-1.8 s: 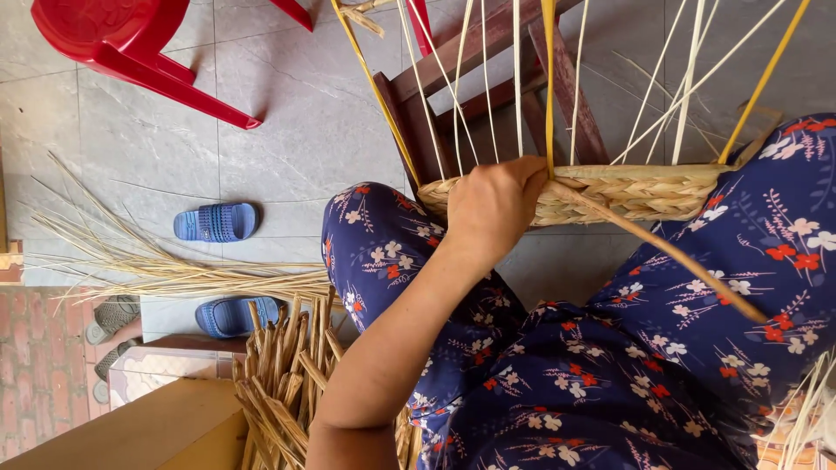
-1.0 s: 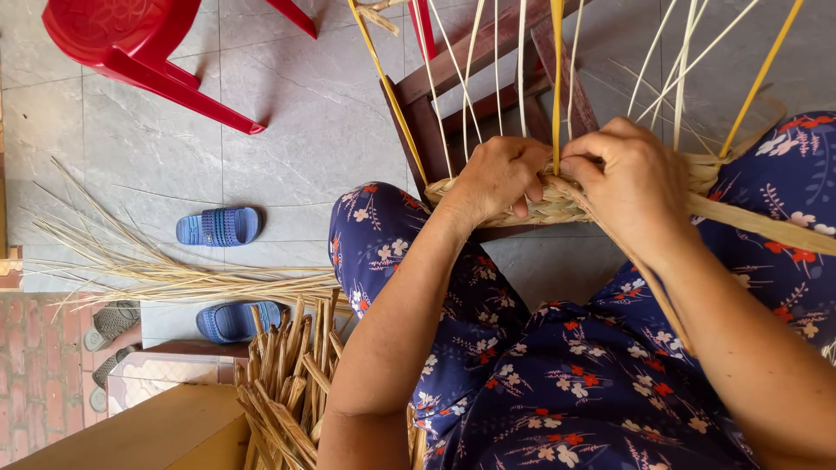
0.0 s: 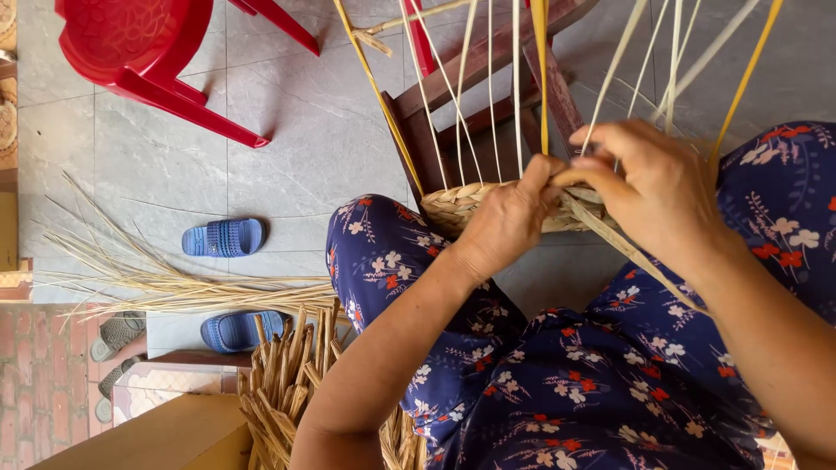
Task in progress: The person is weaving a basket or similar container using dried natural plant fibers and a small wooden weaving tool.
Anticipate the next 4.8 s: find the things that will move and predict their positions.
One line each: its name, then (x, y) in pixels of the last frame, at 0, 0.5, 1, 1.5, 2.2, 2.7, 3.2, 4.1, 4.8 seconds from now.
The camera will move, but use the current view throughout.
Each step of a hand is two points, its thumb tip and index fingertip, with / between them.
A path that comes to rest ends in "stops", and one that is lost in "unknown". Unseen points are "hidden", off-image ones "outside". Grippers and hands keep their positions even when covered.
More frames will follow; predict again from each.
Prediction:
tan dried fiber strand: (575, 172) (622, 179) (713, 112) (791, 236) (648, 192) (727, 134) (598, 213) (694, 98) (734, 172)
wide pale dried fiber strand: (634, 255) (668, 266) (612, 214) (741, 132) (647, 206) (804, 255) (750, 202) (760, 201) (643, 227)
left hand: (556, 190)/(556, 172) (586, 179)/(597, 159) (585, 186)/(583, 168) (582, 182)/(581, 169) (615, 197)/(629, 171) (624, 185)/(586, 144) (593, 172)/(593, 163) (608, 168)/(580, 177) (624, 180)/(620, 177)
right hand: (592, 161)/(591, 142) (645, 193)/(663, 170) (640, 231)/(645, 226) (624, 152)/(630, 133) (659, 206)/(683, 189) (622, 229)/(645, 203) (616, 238)/(627, 219) (813, 209)/(803, 194) (727, 171)/(729, 157)

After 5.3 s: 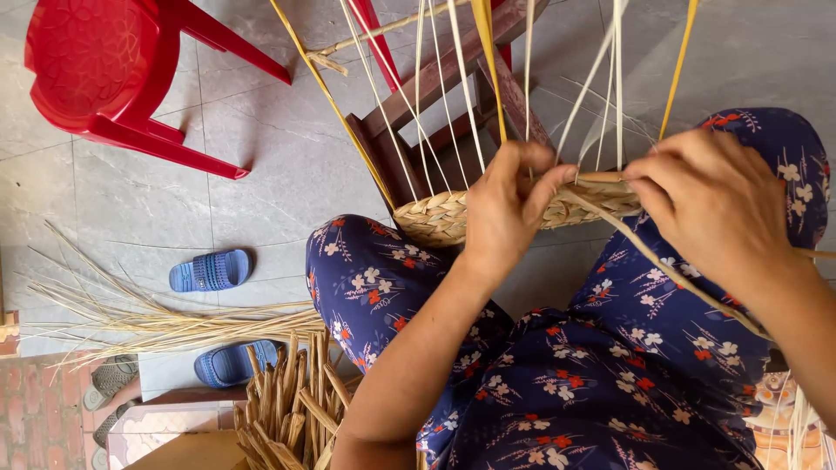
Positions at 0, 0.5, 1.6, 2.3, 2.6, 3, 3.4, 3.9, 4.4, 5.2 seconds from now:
tan dried fiber strand: (604, 176) (622, 192) (640, 214) (662, 133) (639, 157) (821, 138) (806, 164) (740, 172) (682, 180) (700, 200)
wide pale dried fiber strand: (666, 268) (621, 169) (800, 153) (812, 199) (802, 243) (682, 236) (646, 209) (676, 185) (643, 69) (708, 193)
left hand: (568, 174)/(548, 160) (605, 183)/(598, 174) (586, 162)/(562, 149) (611, 172)/(591, 177) (598, 172)/(585, 159) (616, 167)/(610, 159) (625, 171)/(624, 147) (621, 168)/(616, 149) (623, 149)/(609, 146) (667, 185)/(665, 143)
right hand: (630, 184)/(645, 180) (629, 187)/(636, 180) (649, 180)/(662, 171) (636, 198)/(638, 189) (628, 133)/(634, 120) (710, 151)/(676, 147) (648, 179)/(656, 174) (726, 182)/(740, 191) (718, 83)/(690, 81) (786, 229)/(767, 230)

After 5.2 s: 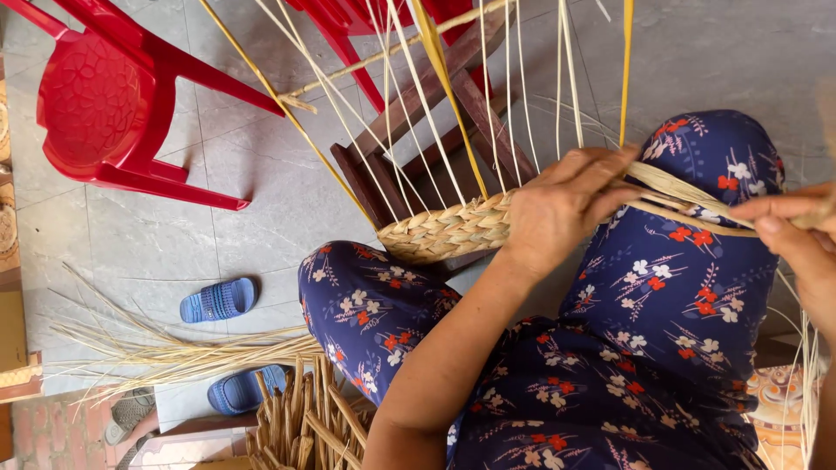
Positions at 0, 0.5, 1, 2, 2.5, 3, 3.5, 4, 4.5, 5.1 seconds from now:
tan dried fiber strand: (666, 201) (643, 193) hidden hidden hidden hidden hidden hidden hidden hidden
wide pale dried fiber strand: (679, 191) (539, 95) (530, 105) (541, 266) (635, 298) (549, 280) (552, 162) (543, 100) (537, 205) (425, 267)
left hand: (634, 188)/(628, 148) (628, 171)/(626, 159) (604, 184)/(616, 155) (587, 157)/(573, 155) (600, 176)/(594, 159) (552, 210)/(570, 208) (539, 202)/(555, 186) (564, 182)/(572, 167) (543, 176)/(574, 183) (571, 188)/(530, 142)
right hand: (762, 220)/(743, 222) (643, 219)/(649, 176) (625, 159)/(637, 152) (630, 163)/(615, 113) (642, 180)/(628, 156) (606, 194)/(593, 159) (592, 162)/(590, 157) (605, 157)/(601, 149) (593, 154)/(592, 148) (590, 173)/(571, 160)

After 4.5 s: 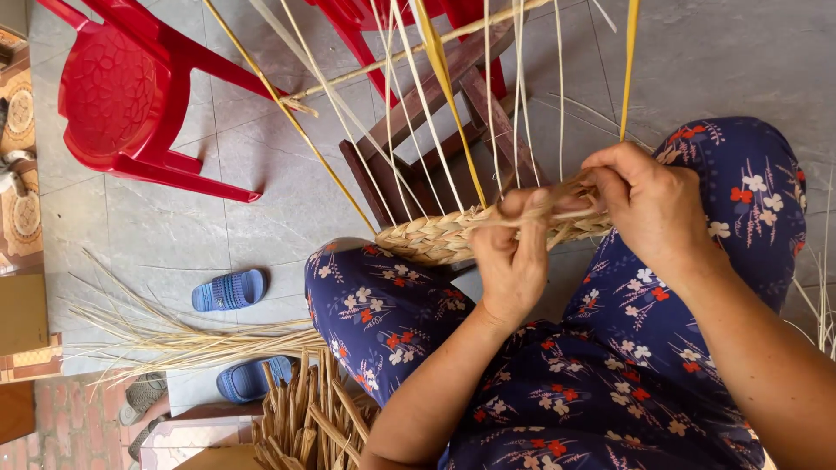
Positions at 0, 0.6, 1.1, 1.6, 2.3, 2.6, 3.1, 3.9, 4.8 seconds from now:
wide pale dried fiber strand: (536, 215) (420, 274) (418, 255) (479, 239) (482, 238) hidden hidden hidden hidden
long dried fiber strand: hidden hidden hidden hidden hidden (210, 324) (396, 256) (401, 252) (384, 273)
left hand: (540, 188)/(572, 195) (564, 204)/(527, 155) (566, 225)/(545, 195) (346, 293)/(368, 289) (354, 379)/(347, 374) (223, 330)/(212, 315) (565, 206)/(586, 183) (572, 193)/(569, 171) (571, 166)/(558, 156)
right hand: (595, 165)/(594, 159) (590, 185)/(571, 171) (590, 169)/(603, 160) (592, 172)/(604, 161) (591, 175)/(589, 167) (593, 174)/(596, 174) (609, 196)/(620, 195) (584, 158)/(592, 150) (576, 165)/(575, 166)

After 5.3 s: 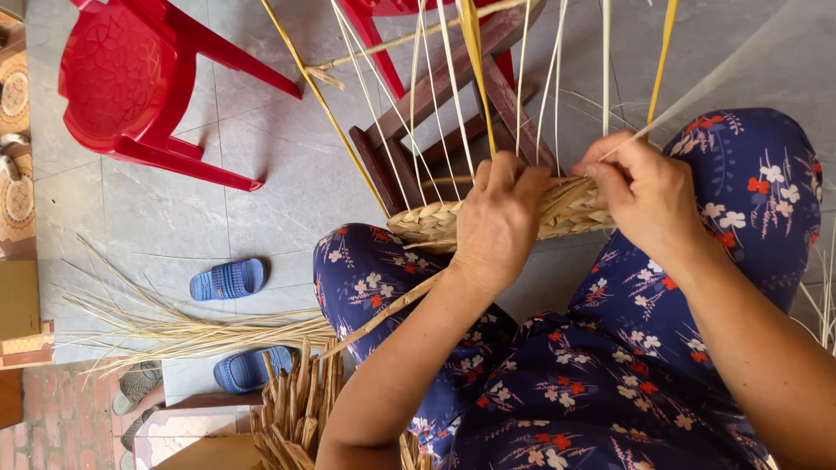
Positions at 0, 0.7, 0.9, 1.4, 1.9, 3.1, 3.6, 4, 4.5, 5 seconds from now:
long dried fiber strand: (392, 308) (415, 165) (515, 87) (408, 204) (394, 270) (522, 216) (375, 257) (460, 102) (386, 212) (390, 251)
left hand: (527, 193)/(541, 165) (561, 183)/(542, 178) (563, 161)/(576, 142) (513, 185)/(507, 185) (519, 196)/(518, 193) (485, 208)/(497, 194) (500, 207)/(506, 189) (517, 181)/(511, 180) (514, 195)/(508, 183) (504, 206)/(492, 208)
right hand: (593, 161)/(592, 156) (567, 175)/(566, 164) (578, 168)/(580, 161) (565, 180)/(561, 169) (564, 190)/(556, 167) (551, 173)/(551, 167) (530, 211)/(522, 178) (537, 181)/(541, 175) (543, 189)/(523, 179) (550, 165)/(552, 162)

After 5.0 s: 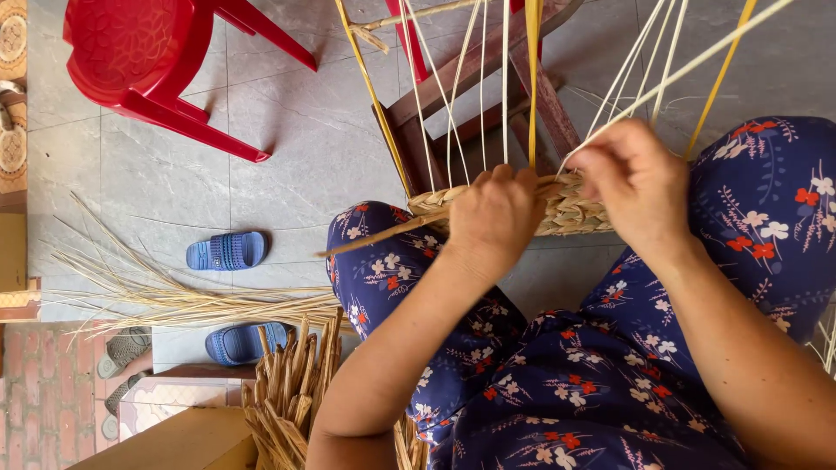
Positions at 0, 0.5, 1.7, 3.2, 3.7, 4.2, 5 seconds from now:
long dried fiber strand: (405, 227) (386, 224) (446, 271) (518, 206) (458, 283) hidden hidden
flat dried fiber strand: hidden hidden hidden (372, 276) (374, 280) (378, 274) (501, 140)
left hand: (527, 191)/(514, 192) (568, 213)/(533, 207) (249, 260)/(251, 255) (530, 185)/(526, 162) (526, 170)/(516, 165) (499, 226)/(517, 170) (492, 170)/(486, 119)
right hand: (582, 152)/(584, 148) (544, 174)/(550, 163) (546, 174)/(539, 153) (547, 169)/(540, 147) (547, 170)/(541, 143) (552, 173)/(542, 141) (525, 172)/(522, 165)

